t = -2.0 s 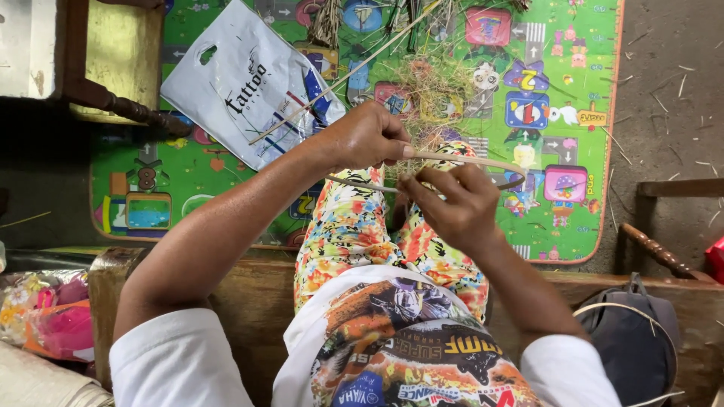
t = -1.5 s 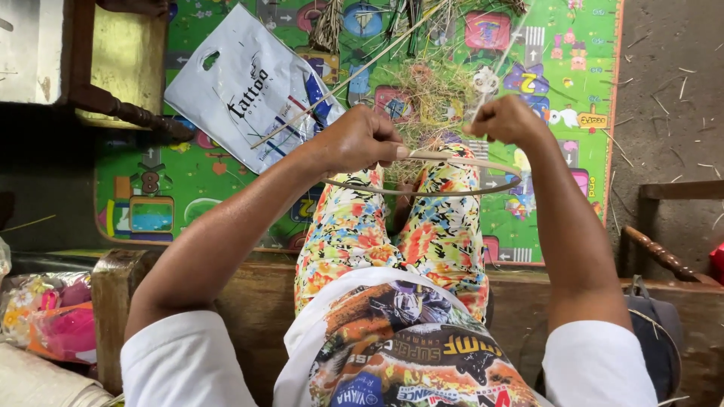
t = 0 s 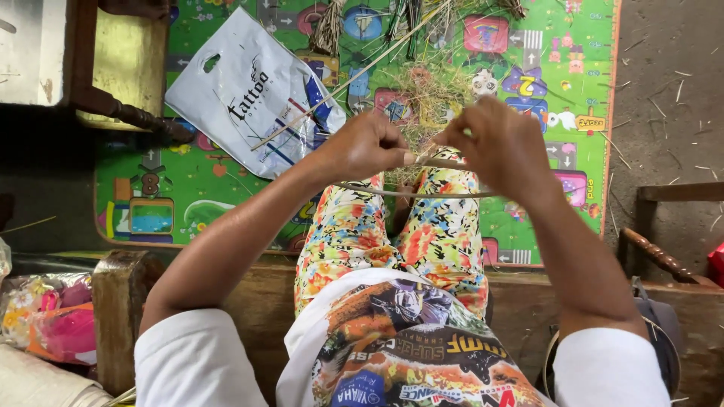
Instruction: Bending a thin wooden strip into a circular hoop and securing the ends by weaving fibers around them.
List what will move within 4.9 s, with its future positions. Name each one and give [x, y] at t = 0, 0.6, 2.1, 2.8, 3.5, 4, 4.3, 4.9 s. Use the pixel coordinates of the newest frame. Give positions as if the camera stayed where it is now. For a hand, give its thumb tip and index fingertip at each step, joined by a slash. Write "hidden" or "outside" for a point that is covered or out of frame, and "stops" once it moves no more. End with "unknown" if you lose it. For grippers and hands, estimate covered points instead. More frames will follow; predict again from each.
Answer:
pale binding fiber strip: [428, 151] [418, 160] [436, 157] [447, 155] [442, 145] [432, 162] [435, 164] [436, 152]
left hand: [405, 155]/[407, 163] [411, 169]/[420, 168] [410, 163]/[417, 158] [421, 165]/[422, 166] [425, 166]/[420, 169] [425, 163]/[426, 160] [431, 161]/[434, 163] [424, 162]/[432, 160]
right hand: [441, 136]/[456, 137] [427, 159]/[427, 163] [453, 153]/[469, 155] [466, 147]/[471, 150] [452, 117]/[460, 121] [481, 113]/[496, 101] [433, 165]/[439, 173] [441, 154]/[444, 152]

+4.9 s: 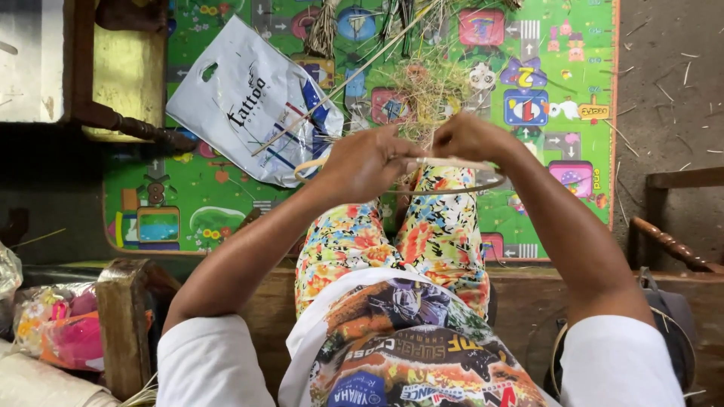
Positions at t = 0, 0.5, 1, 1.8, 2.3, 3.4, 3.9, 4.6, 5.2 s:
pale binding fiber strip: [430, 149] [421, 161] [412, 128] [421, 142] [415, 145] [396, 155] [374, 129] [394, 150] [401, 148]
left hand: [412, 160]/[421, 158] [415, 156]/[423, 153] [408, 164]/[422, 160] [419, 161]/[421, 163] [409, 152]/[404, 157] [386, 140]/[389, 150] [361, 157]/[361, 157] [380, 156]/[369, 153] [395, 147]/[395, 160]
right hand: [434, 151]/[438, 149] [423, 165]/[427, 168] [416, 157]/[419, 158] [411, 118]/[415, 120] [410, 122]/[408, 120] [418, 147]/[411, 153] [398, 151]/[399, 150] [408, 151]/[417, 143] [415, 144]/[418, 144]

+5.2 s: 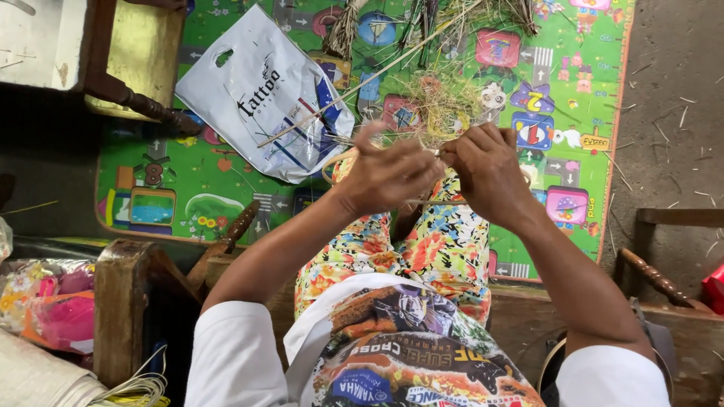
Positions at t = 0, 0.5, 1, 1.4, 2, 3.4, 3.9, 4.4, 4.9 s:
pale binding fiber strip: [432, 156] [390, 117] [431, 152] [435, 150] [416, 193] [426, 155] [425, 150] [430, 153] [420, 117]
left hand: [426, 154]/[425, 167] [384, 153]/[383, 150] [423, 164]/[431, 169] [430, 158]/[441, 160] [429, 161]/[432, 164] [425, 153]/[415, 148] [421, 148]/[433, 152] [427, 156]/[431, 165] [422, 147]/[417, 148]
right hand: [444, 153]/[446, 154] [435, 158]/[430, 157] [441, 150]/[445, 150] [447, 149]/[447, 152] [439, 146]/[440, 155] [439, 161]/[446, 143] [446, 157]/[452, 145] [442, 157]/[453, 146] [435, 167]/[454, 154]

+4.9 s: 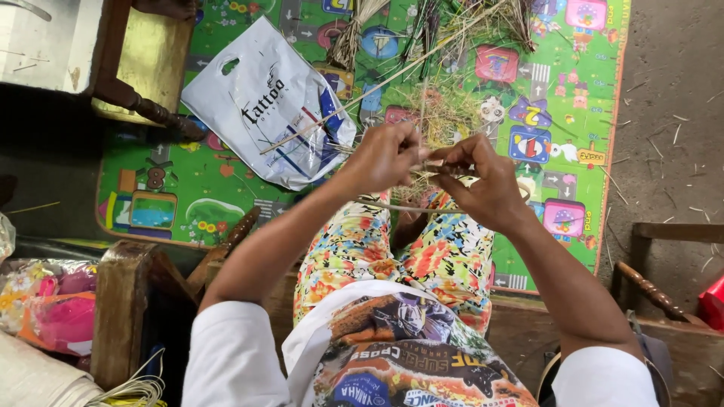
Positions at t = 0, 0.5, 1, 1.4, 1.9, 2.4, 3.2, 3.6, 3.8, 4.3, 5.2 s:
pale binding fiber strip: [422, 127] [414, 158] [430, 187] [418, 115] [418, 129] [425, 163] [414, 193] [437, 167] [424, 178] [454, 174] [441, 165]
left hand: [423, 155]/[418, 156] [409, 154]/[407, 158] [423, 152]/[442, 150] [407, 144]/[408, 150] [409, 150]/[412, 154] [421, 146]/[410, 156] [427, 153]/[414, 162] [421, 156]/[419, 160] stops
right hand: [436, 175]/[455, 163] [446, 170]/[450, 157] [451, 151]/[455, 136] [457, 163]/[461, 158] [414, 164]/[412, 172] [409, 177]/[403, 181] [421, 177]/[420, 173] [451, 180]/[453, 186] [434, 202]/[442, 207] [452, 172]/[444, 170] [446, 154]/[446, 155]

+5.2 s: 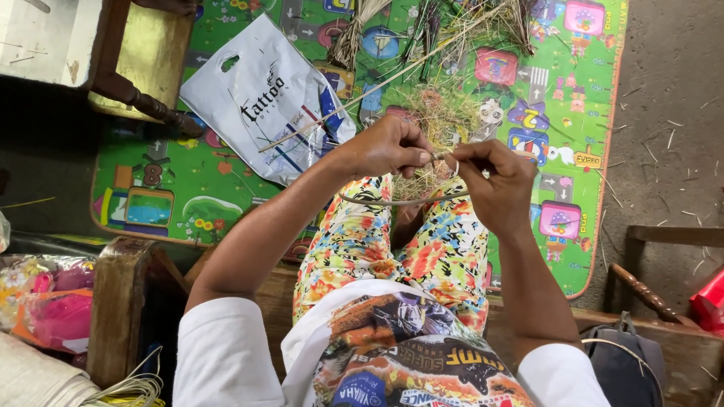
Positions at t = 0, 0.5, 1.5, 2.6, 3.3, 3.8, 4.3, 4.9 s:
pale binding fiber strip: [450, 165] [449, 162] [455, 163] [453, 163] [451, 155] [445, 155] [438, 151] [438, 140]
right hand: [455, 154]/[455, 155] [454, 152]/[458, 156] [450, 154]/[459, 150] [446, 159]/[449, 153] [446, 148]/[452, 146] [442, 155]/[450, 148] [435, 155]/[435, 158] [440, 139]/[437, 147]

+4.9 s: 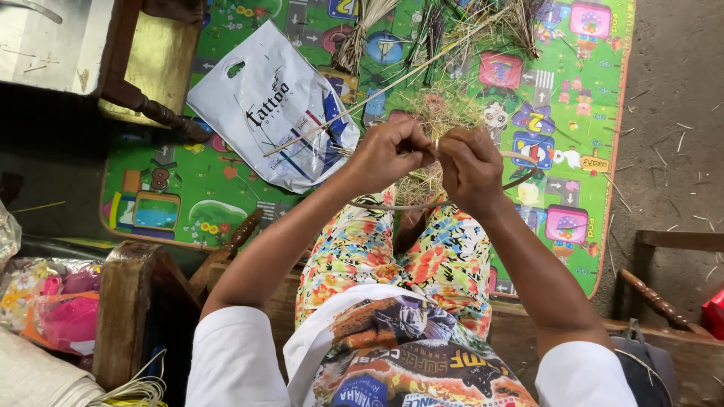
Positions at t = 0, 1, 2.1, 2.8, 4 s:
thin wooden hoop: [437, 180] [434, 182] [437, 180] [438, 157] [438, 128]
pale binding fiber strip: [437, 146] [429, 152] [414, 156] [417, 108] [378, 66]
left hand: [433, 160]/[430, 152] [427, 151]/[423, 148] [407, 181]/[402, 189] [373, 135]/[380, 125] [344, 116]/[353, 126]
right hand: [439, 145]/[436, 152] [429, 161]/[460, 154] [433, 157]/[451, 147] [447, 110]/[457, 97] [522, 176]/[514, 176]

